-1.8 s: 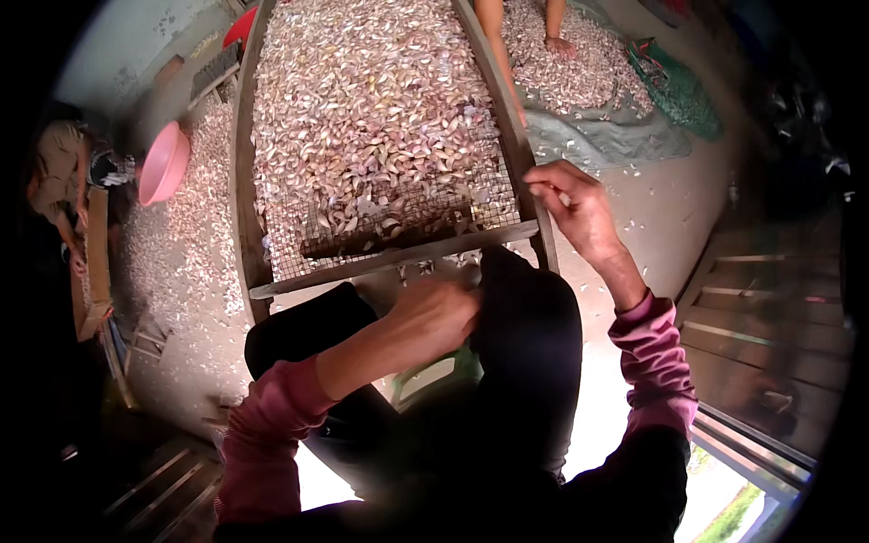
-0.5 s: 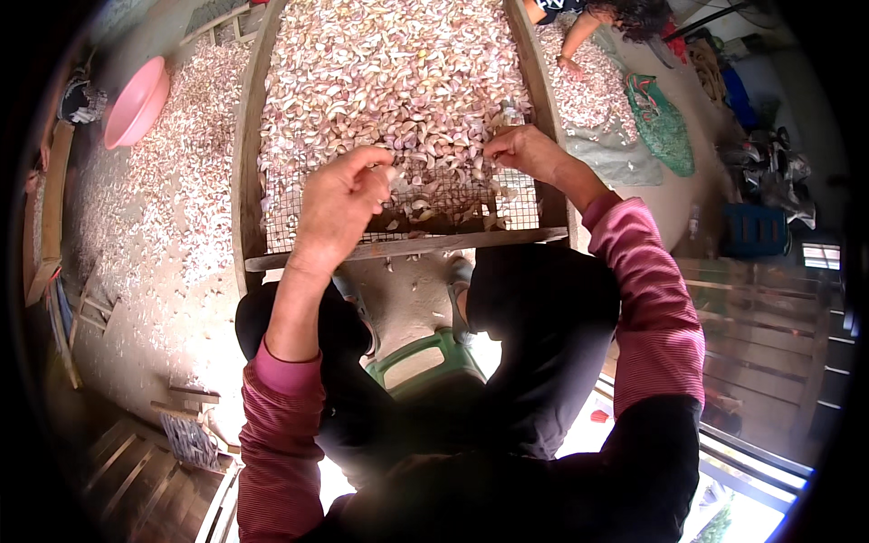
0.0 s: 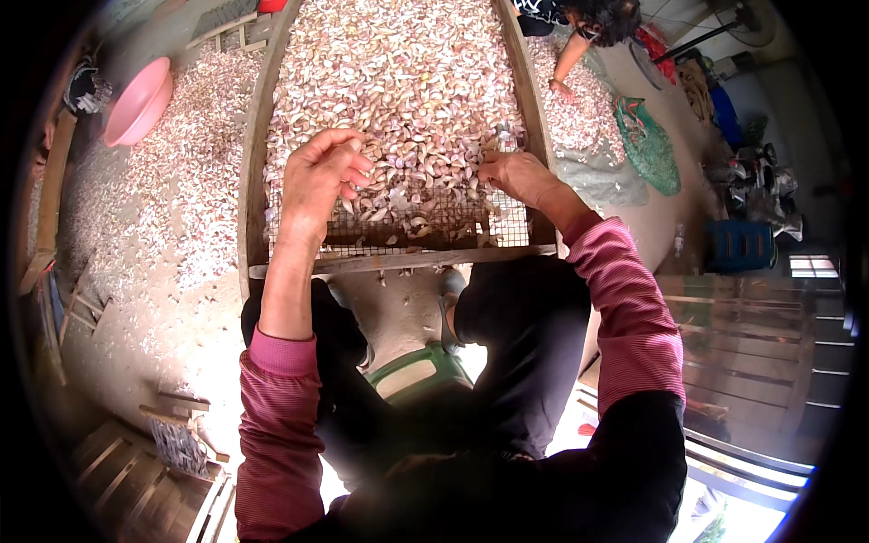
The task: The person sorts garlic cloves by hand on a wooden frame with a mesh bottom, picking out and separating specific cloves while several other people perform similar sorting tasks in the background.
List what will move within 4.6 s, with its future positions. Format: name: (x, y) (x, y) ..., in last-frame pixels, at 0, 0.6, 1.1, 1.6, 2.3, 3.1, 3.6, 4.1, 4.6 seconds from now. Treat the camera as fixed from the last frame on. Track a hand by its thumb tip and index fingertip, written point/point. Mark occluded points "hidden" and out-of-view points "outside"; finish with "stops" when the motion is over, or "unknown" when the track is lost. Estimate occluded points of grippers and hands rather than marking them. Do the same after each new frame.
handful of garlic cloves and skins: (356, 145) (410, 174) (450, 196) (447, 186) (443, 170) hidden hidden hidden hidden
left hand: (354, 143)/(363, 139) (388, 172)/(393, 167) (451, 188)/(444, 188) (409, 184)/(405, 175) (441, 164)/(439, 154) (469, 346)/(464, 343) (470, 336)/(464, 336) (479, 340)/(474, 329) (485, 337)/(479, 325)
right hand: (495, 178)/(488, 178) (456, 177)/(452, 177) (463, 189)/(452, 190) (481, 145)/(474, 134) (451, 163)/(442, 155) (488, 161)/(484, 155) (438, 158)/(435, 152) (410, 200)/(404, 192) (435, 126)/(433, 120)

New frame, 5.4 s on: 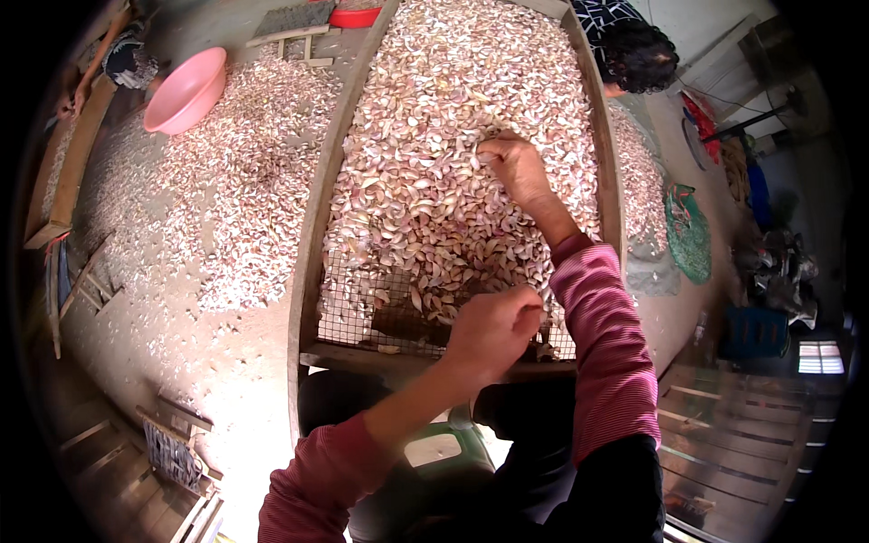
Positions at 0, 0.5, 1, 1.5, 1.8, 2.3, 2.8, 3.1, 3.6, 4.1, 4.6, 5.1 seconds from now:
handful of garlic cloves and skins: hidden (507, 265) (476, 248) (493, 257) hidden hidden hidden hidden hidden hidden (468, 294) hidden
left hand: (541, 310)/(536, 302) (506, 264)/(511, 265) (475, 244)/(483, 242) (493, 253)/(499, 255) (496, 261)/(501, 261) (505, 266)/(508, 265) (512, 268)/(515, 270) (504, 271)/(507, 270) (509, 278)/(511, 279) (482, 267)/(490, 269) (457, 256)/(471, 285) (579, 340)/(572, 343)
right hand: (485, 153)/(482, 143) (446, 143)/(442, 139) (373, 143)/(371, 143) (391, 158)/(389, 155) (389, 172)/(377, 167) (399, 204)/(400, 198) (373, 222)/(370, 219) (378, 195)/(377, 195) (393, 239)/(384, 236) (396, 219)/(398, 216) (457, 233)/(444, 237) (409, 250)/(405, 244)

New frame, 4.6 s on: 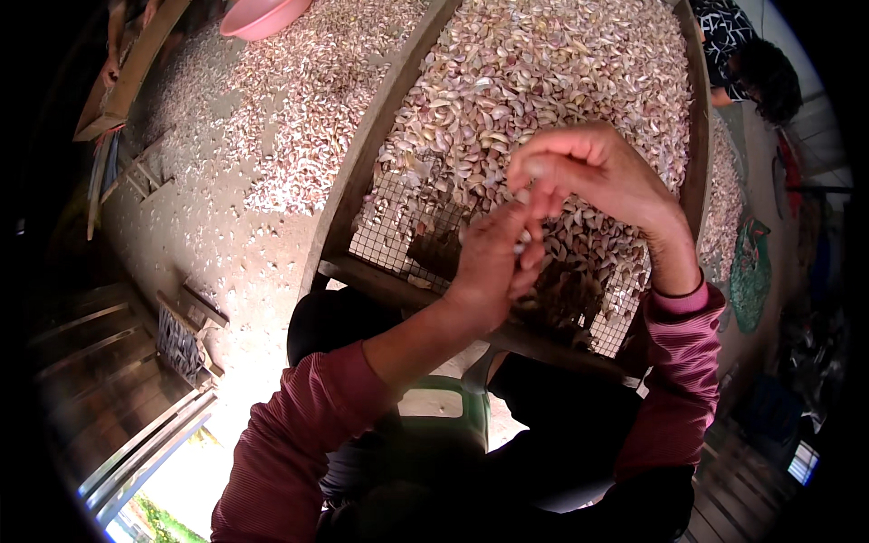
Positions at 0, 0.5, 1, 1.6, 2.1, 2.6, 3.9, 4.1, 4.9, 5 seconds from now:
left hand: (522, 196)/(529, 233) (628, 336)/(619, 337) (610, 343)/(606, 342) (598, 321)/(606, 316) (582, 283)/(593, 292) (526, 240)/(536, 240) (543, 210)/(549, 217) (550, 216)/(556, 219) (542, 185)/(551, 189) (539, 178)/(546, 180)
right hand: (528, 166)/(512, 168) (471, 181)/(469, 174) (458, 199)/(459, 190) (436, 131)/(433, 126) (469, 83)/(468, 78) (439, 63)/(437, 61) (448, 85)/(455, 85) (461, 63)/(462, 68) (496, 34)/(495, 28) (505, 34)/(503, 31)

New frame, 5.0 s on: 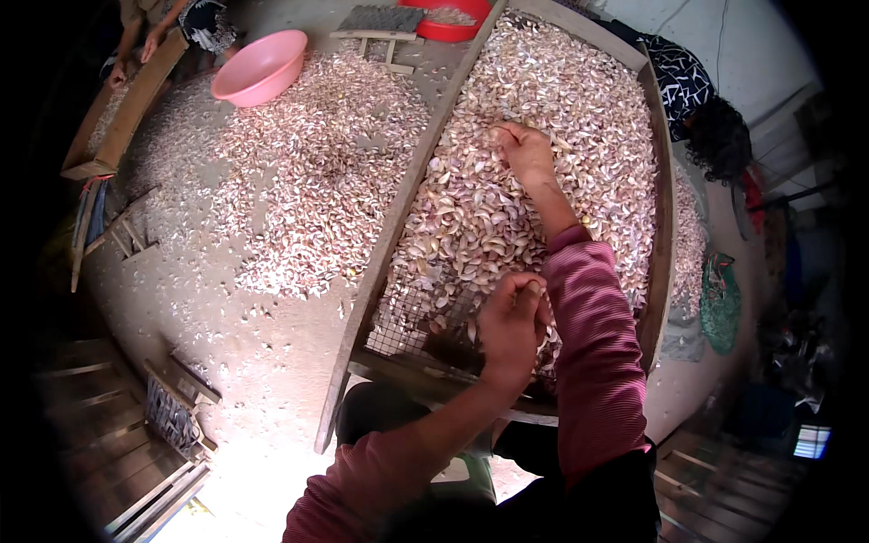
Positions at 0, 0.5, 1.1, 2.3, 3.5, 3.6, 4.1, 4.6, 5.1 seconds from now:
handful of garlic cloves and skins: hidden hidden (482, 287) hidden hidden hidden (579, 385) stops
left hand: (535, 283)/(540, 284) (529, 278)/(537, 277) (453, 243)/(491, 257) (492, 257)/(511, 279) (584, 384)/(573, 404) (583, 388)/(571, 407) (581, 386)/(568, 405) stops
right hand: (493, 135)/(490, 131) (462, 153)/(456, 152) (491, 257)/(477, 244) (441, 175)/(439, 169) (611, 224)/(616, 210) (601, 217)/(603, 205) (629, 239)/(629, 235) (635, 231)/(636, 226) (633, 235)/(628, 232)

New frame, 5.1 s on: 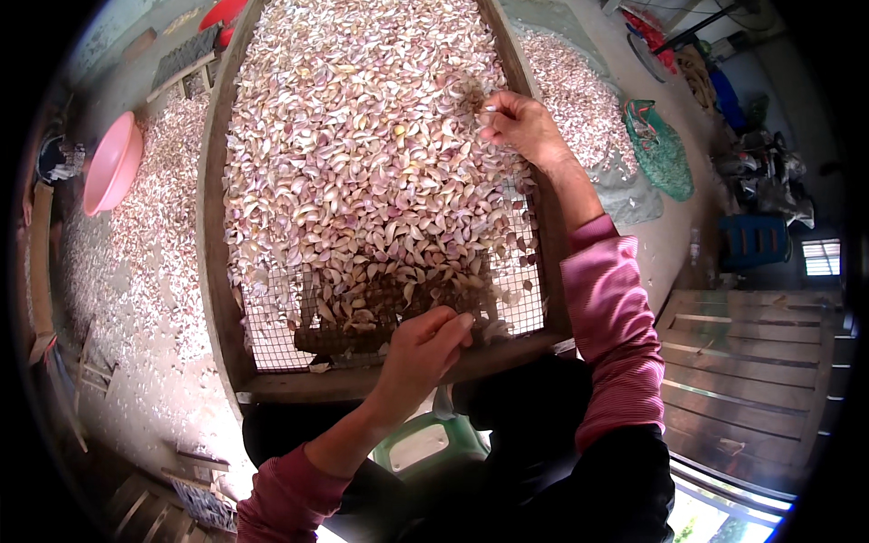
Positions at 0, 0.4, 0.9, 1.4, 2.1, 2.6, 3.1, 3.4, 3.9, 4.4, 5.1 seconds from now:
pale garlic clove: hidden hidden hidden hidden hidden hidden hidden hidden hidden (427, 227) (423, 261)
left hand: (468, 319)/(466, 347) (465, 310)/(465, 338) (459, 299)/(461, 321) (455, 295)/(458, 323) (454, 287)/(459, 312) (447, 281)/(455, 305) (444, 282)/(452, 306) (453, 286)/(455, 310) (491, 333)/(482, 349) (408, 274)/(439, 289) (407, 268)/(426, 284)
right hand: (486, 116)/(479, 115) (459, 146)/(453, 146) (379, 137)/(371, 135) (349, 135)/(342, 135) (357, 147)/(354, 145) (328, 168)/(330, 167) (366, 179)/(364, 172) (339, 168)/(341, 167) (364, 164)/(361, 157) (432, 216)/(423, 207) (429, 268)/(413, 253)

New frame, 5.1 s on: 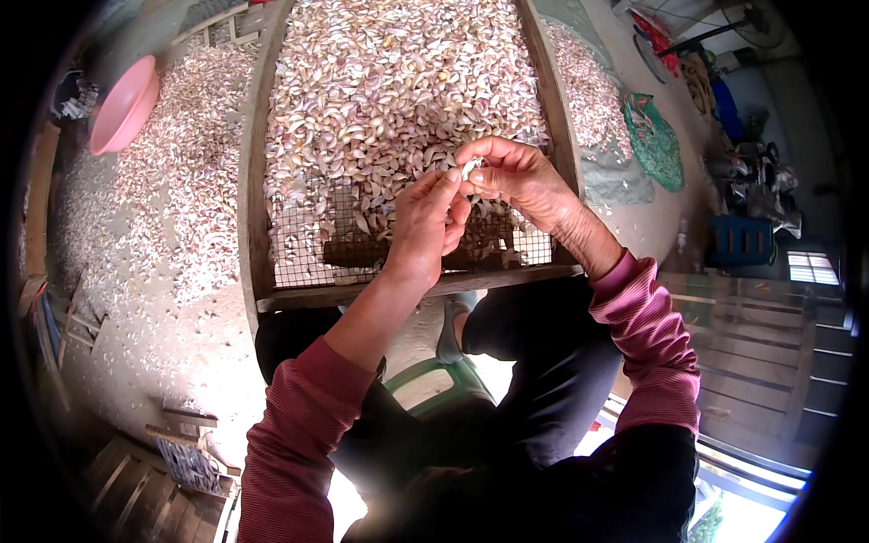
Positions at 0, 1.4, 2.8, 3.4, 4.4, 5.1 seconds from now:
left hand: (457, 171)/(469, 191) (532, 254)/(513, 271) (543, 306)/(512, 329) (540, 315)/(512, 332) (544, 281)/(517, 306) (454, 173)/(456, 201)
right hand: (474, 175)/(460, 162) (416, 118)/(410, 112) (437, 178)/(434, 173) (388, 169)/(390, 164) (409, 183)/(394, 177) (455, 176)/(445, 168)

